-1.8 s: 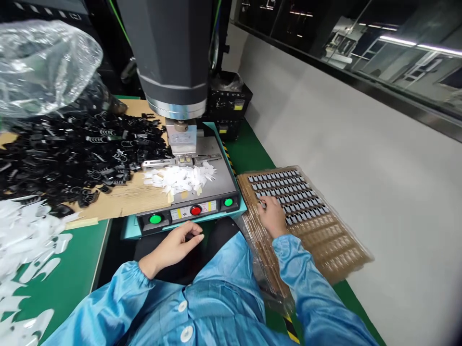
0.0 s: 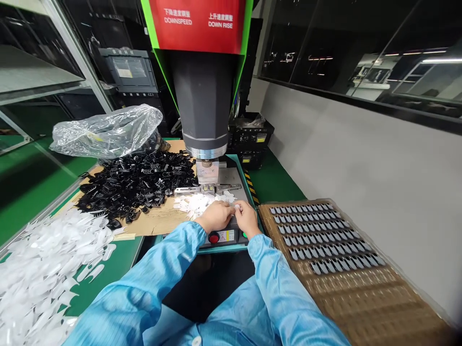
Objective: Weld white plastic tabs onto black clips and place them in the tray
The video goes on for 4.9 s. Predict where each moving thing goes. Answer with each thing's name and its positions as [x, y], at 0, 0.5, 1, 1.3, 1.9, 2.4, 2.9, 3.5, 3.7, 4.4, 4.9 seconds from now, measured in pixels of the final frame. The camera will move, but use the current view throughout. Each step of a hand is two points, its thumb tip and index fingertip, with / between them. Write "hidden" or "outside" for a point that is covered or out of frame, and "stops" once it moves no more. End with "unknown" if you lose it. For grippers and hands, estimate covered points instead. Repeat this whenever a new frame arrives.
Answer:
black plastic clip: hidden hidden hidden hidden hidden hidden [157, 215] [202, 185] stops
black plastic clip: hidden hidden hidden hidden hidden [160, 196] [227, 209] [236, 210] [236, 210] [210, 185] [210, 185]
white plastic tab: [231, 206] [199, 188] [206, 186] hidden hidden hidden hidden hidden hidden hidden hidden
white plastic tab: [237, 207] [225, 190] hidden hidden hidden hidden hidden hidden hidden hidden hidden
left hand: [230, 215]/[232, 214] [198, 191]/[202, 191] [206, 190]/[207, 192] [208, 193]/[207, 191] [149, 208]/[149, 201] [152, 212]/[156, 208] [155, 218]/[158, 215] [201, 188]/[203, 186] [205, 189]/[206, 187] [203, 191]/[205, 187] [199, 195]/[200, 186]
right hand: [237, 207]/[234, 204] [227, 193]/[225, 191] [210, 195]/[208, 185] [211, 197]/[207, 185] [166, 201]/[162, 191] [164, 200]/[159, 193] [228, 211]/[223, 208] [238, 215]/[234, 212] [239, 214]/[235, 209] [212, 188]/[211, 185] [226, 203]/[225, 192]

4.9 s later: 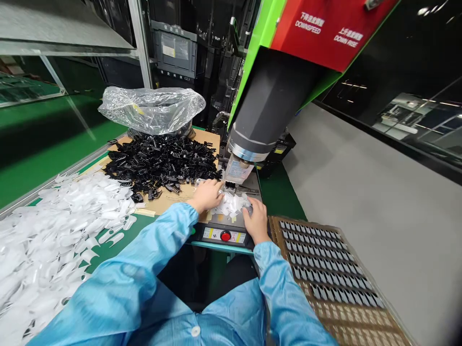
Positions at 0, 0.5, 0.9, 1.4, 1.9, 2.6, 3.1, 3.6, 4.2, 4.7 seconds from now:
black plastic clip: [227, 185] [227, 185] [227, 185] [227, 185] [227, 185] [227, 185] [227, 185] [226, 202] [223, 233] [222, 235]
black plastic clip: [232, 185] [232, 185] [232, 185] [232, 185] [232, 185] [232, 185] [232, 185] [238, 188] [229, 234] [228, 236]
left hand: [223, 194]/[223, 185] [189, 229]/[195, 209] [190, 230]/[195, 210] [209, 202]/[205, 188] [213, 202]/[208, 190] [220, 208]/[214, 190] [226, 191]/[224, 182] unknown
right hand: [246, 208]/[247, 198] [260, 240]/[259, 225] [259, 241]/[259, 225] [248, 209]/[248, 200] [242, 202]/[242, 197] [236, 205]/[242, 195] [235, 194]/[238, 187] [236, 189]/[236, 186] [227, 238]/[229, 227] [227, 241]/[229, 230]

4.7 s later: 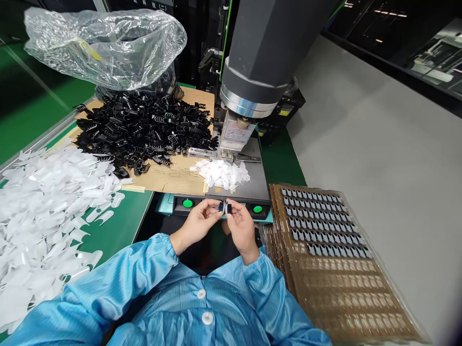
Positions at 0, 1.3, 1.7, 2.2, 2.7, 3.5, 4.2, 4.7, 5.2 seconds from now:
black plastic clip: [222, 207] [219, 210] [210, 213] [211, 219] [212, 220] [212, 219] hidden hidden [272, 237]
black plastic clip: [228, 208] [230, 212] [225, 212] [224, 216] [224, 218] [223, 218] [229, 226] [223, 227] [279, 242]
left hand: [224, 214]/[221, 206] [219, 207]/[221, 206] [224, 218]/[223, 212] [225, 222]/[226, 215] [225, 224]/[226, 217] [225, 224]/[222, 218] [222, 215]/[221, 215] [225, 222]/[227, 217] [229, 233]/[233, 230]
right hand: [227, 213]/[229, 201] [231, 212]/[232, 203] [228, 214]/[229, 210] [229, 214]/[230, 217] [229, 215]/[230, 218] [226, 217]/[228, 216] [222, 227]/[227, 220] [219, 229]/[221, 221] [274, 242]/[274, 234]

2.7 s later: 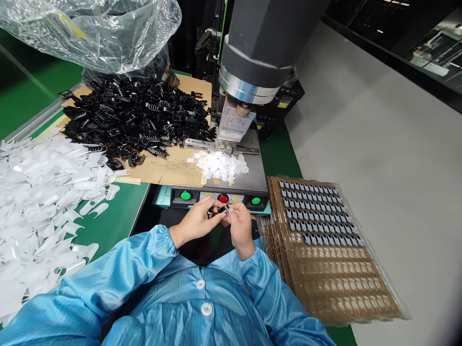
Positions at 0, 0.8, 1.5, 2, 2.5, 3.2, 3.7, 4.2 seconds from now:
black plastic clip: [211, 211] [211, 211] hidden hidden [271, 227] [298, 243] [295, 242] hidden
black plastic clip: [223, 210] [222, 210] [228, 217] [222, 218] [277, 232] [306, 242] [303, 241] hidden
left hand: [224, 215]/[225, 208] [224, 215]/[221, 209] [221, 206]/[221, 207] [224, 213]/[226, 209] [229, 224]/[233, 221] [228, 222]/[229, 221] [227, 221]/[228, 220] [228, 214]/[229, 208]
right hand: [228, 206]/[229, 209] [225, 208]/[227, 207] [222, 218]/[227, 211] [218, 220]/[220, 213] [272, 232]/[272, 224] [302, 245]/[305, 241] [302, 242]/[305, 236] [290, 218]/[290, 212]

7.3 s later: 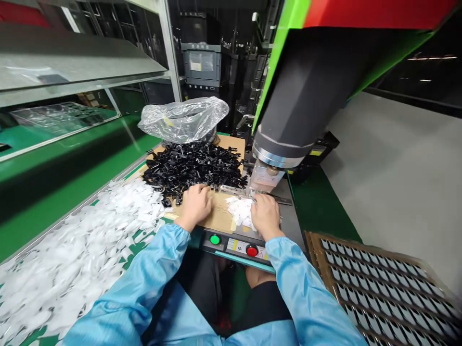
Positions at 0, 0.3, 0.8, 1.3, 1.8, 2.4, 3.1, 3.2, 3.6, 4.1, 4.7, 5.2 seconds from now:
black plastic clip: hidden hidden [206, 196] [217, 198] [255, 194] [255, 193] [255, 193] hidden hidden hidden hidden hidden
black plastic clip: hidden hidden [216, 192] [267, 201] [260, 196] [260, 194] [260, 194] hidden hidden hidden hidden [261, 199]
left hand: [213, 197]/[213, 189] [195, 198]/[200, 190] [206, 198]/[203, 195] [216, 201]/[220, 198] [256, 199]/[255, 194] [219, 217]/[219, 207] [213, 238]/[215, 218] [214, 238]/[215, 218] [215, 240]/[214, 217] [216, 239]/[214, 218] [223, 218]/[220, 206] unknown
right hand: [252, 204]/[250, 197] [209, 200]/[208, 195] [212, 192]/[210, 184] [272, 207]/[268, 201] [262, 201]/[260, 195] [271, 217]/[271, 208] [294, 262]/[296, 245] [294, 261]/[296, 244] [294, 260]/[296, 243] [291, 260]/[295, 245] [295, 240]/[295, 232] [255, 198]/[260, 193]

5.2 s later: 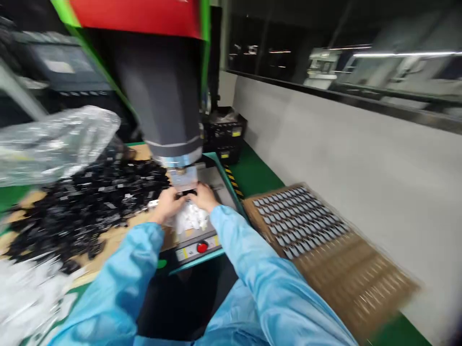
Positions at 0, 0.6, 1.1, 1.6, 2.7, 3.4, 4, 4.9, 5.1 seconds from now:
black plastic clip: hidden [198, 258] [193, 279] [189, 283] [203, 301] [294, 282] [290, 278] stops
black plastic clip: [192, 192] [206, 249] [205, 273] [205, 276] [211, 297] [303, 276] [303, 271] [295, 273] [295, 273]
right hand: [187, 194]/[191, 187] [203, 255]/[202, 242] [208, 278]/[208, 264] [207, 279]/[209, 264] [206, 302]/[205, 286] [297, 276]/[299, 270] [304, 274]/[302, 261] [215, 223]/[209, 218] [204, 222]/[202, 217]

